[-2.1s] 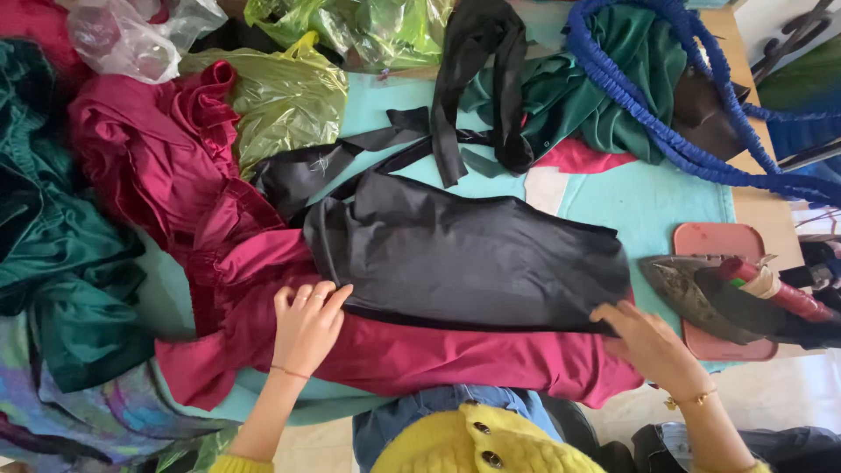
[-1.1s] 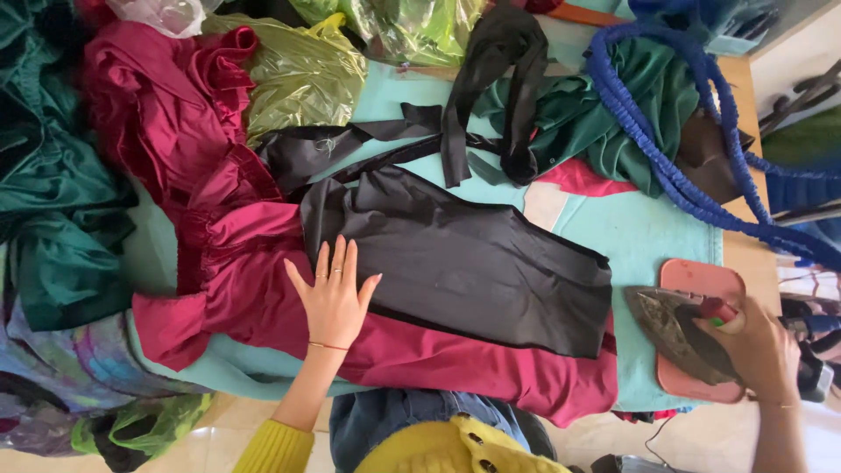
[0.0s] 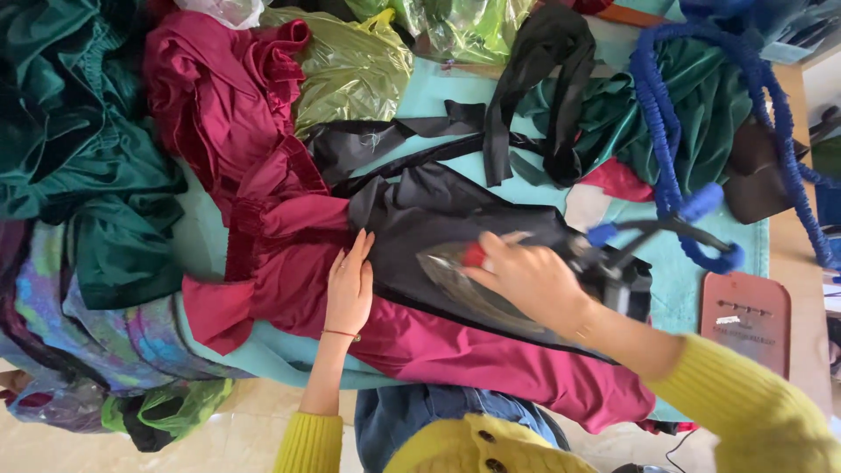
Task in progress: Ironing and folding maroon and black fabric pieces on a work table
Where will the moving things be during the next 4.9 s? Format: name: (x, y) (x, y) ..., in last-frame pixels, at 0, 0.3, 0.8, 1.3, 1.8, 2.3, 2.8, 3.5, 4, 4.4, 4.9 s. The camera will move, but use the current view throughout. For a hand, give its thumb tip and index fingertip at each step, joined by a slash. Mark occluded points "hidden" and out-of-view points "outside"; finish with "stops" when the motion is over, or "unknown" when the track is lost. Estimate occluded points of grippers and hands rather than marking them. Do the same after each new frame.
black pressing cloth: (480, 252) (480, 252) (480, 252) (480, 252) (480, 252) (480, 252) (480, 252) (504, 261) (571, 173) (542, 162) (542, 162)
steam iron with red handle: (513, 282) (597, 324) (478, 270) (568, 314) (578, 323) (480, 272) (570, 315) (766, 350) (790, 353) stops
maroon velvet trousers: (401, 335) (401, 335) (401, 335) (401, 335) (401, 335) (401, 335) (401, 335) (401, 335) (401, 335) (430, 305) (429, 317)
left hand: (366, 266)/(363, 230) (368, 266)/(366, 230) (351, 254)/(358, 228) (358, 253)/(361, 227) (364, 257)/(364, 230) (357, 257)/(362, 231) (384, 262)/(368, 228) (464, 304)/(458, 305) (574, 127)/(566, 96) (469, 224)/(456, 220) (384, 261)/(369, 247)
right hand: (470, 274)/(491, 252) (575, 320)/(598, 302) (432, 268)/(453, 243) (542, 310)/(565, 293) (555, 326)/(574, 299) (431, 270)/(455, 250) (543, 315)/(563, 296) (782, 319)/(784, 321) (798, 312)/(822, 286) (610, 303)/(618, 276) (618, 318)/(619, 319)

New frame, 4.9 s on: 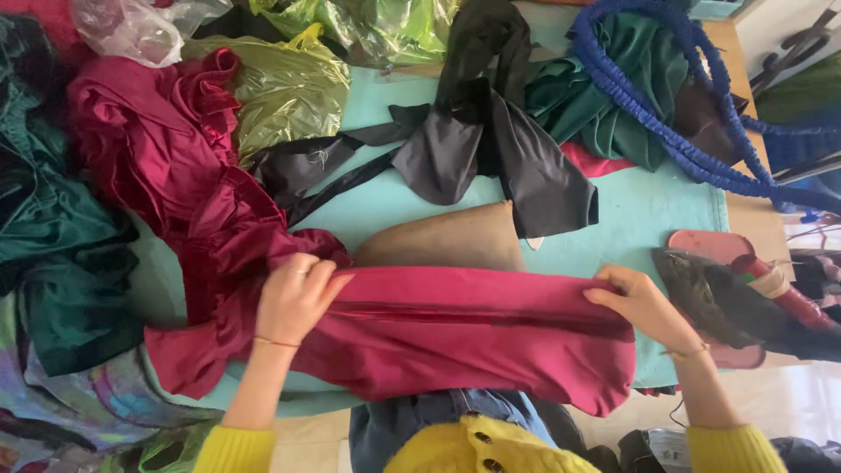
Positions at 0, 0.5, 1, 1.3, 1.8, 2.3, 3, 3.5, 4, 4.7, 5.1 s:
black pressing cloth: (493, 151) (493, 151) (493, 151) (497, 148) (480, 147) (516, 205) (454, 263) (447, 263) stops
steam iron with red handle: (746, 300) (746, 300) (746, 300) (746, 300) (746, 300) (746, 300) (746, 300) (746, 300) (726, 306) (508, 283) (531, 291)
maroon velvet trousers: (401, 326) (388, 313) (404, 306) (392, 340) stops
left hand: (347, 278)/(329, 267) (399, 259)/(384, 228) (465, 317)/(461, 269) (487, 323)/(484, 278) (499, 248)/(509, 207) (411, 181)/(418, 172) (451, 311)/(450, 284) (509, 318)/(499, 272) (441, 307)/(420, 275) (391, 295)/(378, 273) (390, 288)/(377, 271)
right hand: (589, 296)/(590, 296) (530, 247)/(532, 215) (544, 246)/(546, 224) (515, 206)/(523, 198) (528, 216)/(529, 208) (651, 187)/(652, 178) (491, 315)/(490, 270) (673, 291)/(710, 266) (698, 299)/(714, 256) (474, 290)/(490, 260) (501, 296)/(520, 267)

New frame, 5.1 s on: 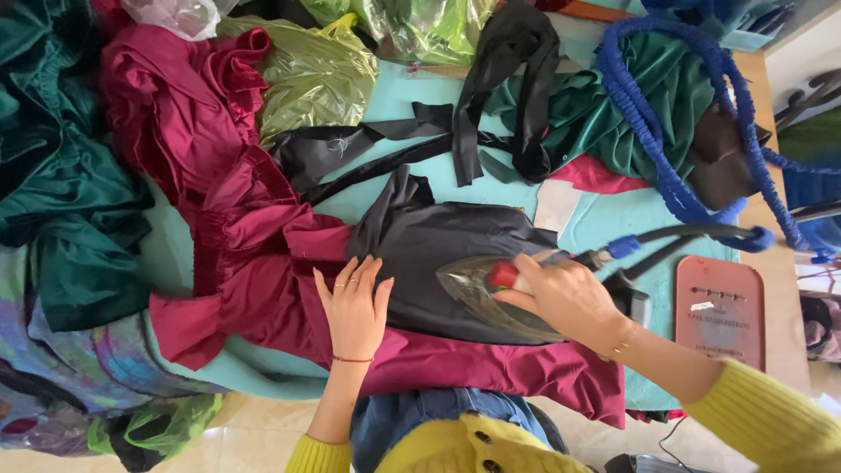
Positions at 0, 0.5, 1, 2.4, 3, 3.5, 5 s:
black pressing cloth: (447, 260) (447, 260) (447, 260) (463, 257) (454, 130) stops
steam iron with red handle: (532, 296) (522, 287) (540, 290) (731, 330) (748, 334) (734, 330) (734, 330)
maroon velvet trousers: (368, 328) (368, 328) (368, 328) (368, 328) (368, 328) (374, 316) (383, 357)
left hand: (392, 279)/(380, 262) (378, 268)/(371, 259) (378, 266)/(372, 259) (423, 286)/(411, 289) (401, 204)/(400, 184) (311, 231)/(313, 224) (280, 266)/(284, 255)
right hand: (501, 298)/(523, 272) (490, 289)/(513, 266) (511, 290)/(536, 267) (734, 309)/(750, 304) (669, 291)/(700, 268) (425, 236)/(428, 215) (597, 387)/(603, 393)

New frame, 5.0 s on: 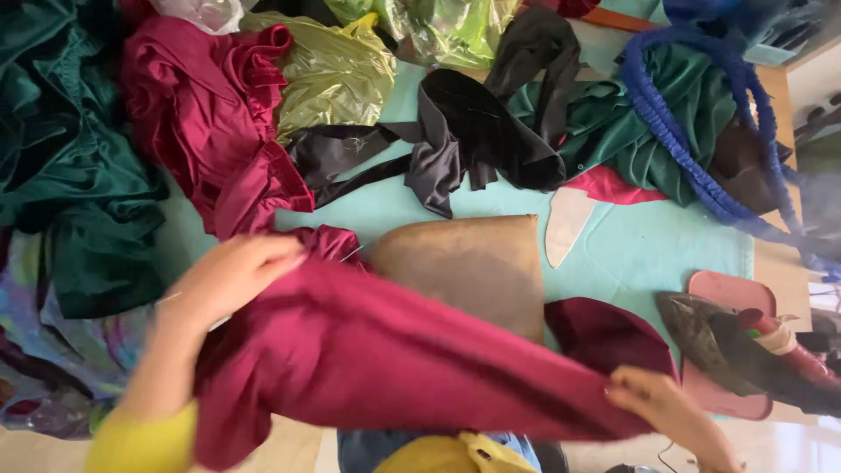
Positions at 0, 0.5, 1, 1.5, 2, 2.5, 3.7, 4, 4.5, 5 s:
black pressing cloth: (470, 138) (470, 138) (470, 138) (470, 138) (470, 138) (470, 138) (539, 202) (544, 174) (531, 249) (553, 226)
maroon velvet trousers: (401, 357) (452, 300) (441, 291) (428, 290) (436, 285) (447, 315) stops
left hand: (299, 261)/(302, 250) (382, 180)/(379, 187) (431, 284)/(425, 244) (398, 276)/(374, 235) (423, 271)/(425, 230) (475, 295)/(469, 269) (450, 159)/(452, 148) (412, 125)/(425, 104) (451, 194)/(443, 176) (431, 170)/(429, 173)
right hand: (609, 396)/(615, 402) (635, 332)/(638, 335) (492, 236)/(496, 216) (454, 199)/(455, 200) (540, 302)/(542, 267) (541, 237)/(560, 201) (690, 222)/(703, 218) (705, 247)/(718, 242) (674, 274)/(690, 271) (707, 259)/(718, 234)

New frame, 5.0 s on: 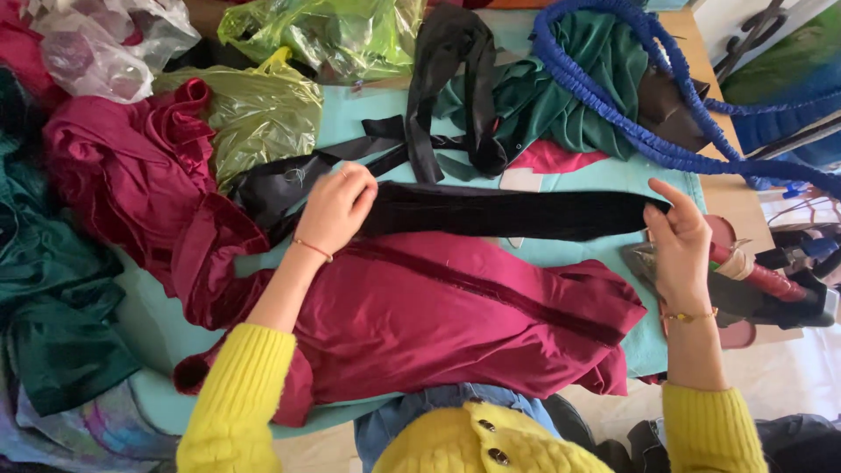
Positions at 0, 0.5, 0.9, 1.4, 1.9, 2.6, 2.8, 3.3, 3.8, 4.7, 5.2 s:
black pressing cloth: (499, 213) (502, 236) (506, 235) (447, 237) (479, 216) (427, 258) (426, 257) (416, 257) stops
steam iron with red handle: (742, 282) (742, 282) (742, 282) (742, 282) (742, 282) (742, 282) (742, 282) (742, 282) (710, 285) (485, 277) (428, 259)
left hand: (371, 188)/(370, 191) (498, 251)/(512, 208) (499, 226)/(508, 215) (449, 229)/(441, 221) (380, 198)/(383, 187) (415, 303)/(400, 263) (414, 290)/(385, 257) (401, 282)/(373, 252) (508, 338)/(494, 287) (364, 283)/(344, 256) (354, 290)/(336, 266)
right hand: (649, 210)/(652, 184) (603, 250)/(597, 237) (603, 251)/(603, 221) (583, 209)/(571, 202) (579, 209)/(570, 196) (456, 315)/(448, 281) (426, 315)/(418, 269) (466, 331)/(462, 280) (717, 278)/(732, 250) (460, 281)/(469, 241) (393, 251)/(414, 233)

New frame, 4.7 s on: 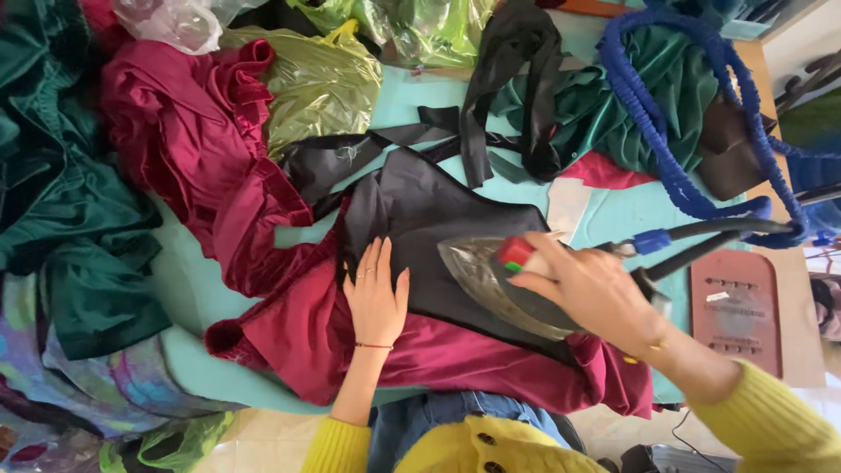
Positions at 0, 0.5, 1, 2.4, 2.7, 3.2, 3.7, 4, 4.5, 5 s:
black pressing cloth: (447, 250) (447, 250) (447, 250) (447, 250) (447, 250) (447, 250) (447, 250) (447, 250) (462, 255) (498, 165)
steam iron with red handle: (539, 282) (481, 252) (561, 308) (486, 255) (525, 284) (558, 310) (577, 318) (684, 322) (771, 315) (782, 315)
left hand: (406, 271)/(389, 241) (394, 275)/(378, 249) (395, 274)/(382, 248) (397, 278)/(369, 247) (380, 279)/(362, 246) (388, 284)/(367, 250) (423, 310)/(406, 278) (438, 328)/(431, 301) (439, 294)/(432, 296) (521, 177)/(518, 139)
right hand: (517, 284)/(528, 244) (447, 243)/(469, 227) (540, 309)/(566, 295) (438, 243)/(464, 222) (482, 274)/(505, 250) (526, 300)/(552, 281) (549, 319)/(570, 291) (688, 292)/(705, 285) (786, 281)/(792, 291) (757, 276)/(801, 256)

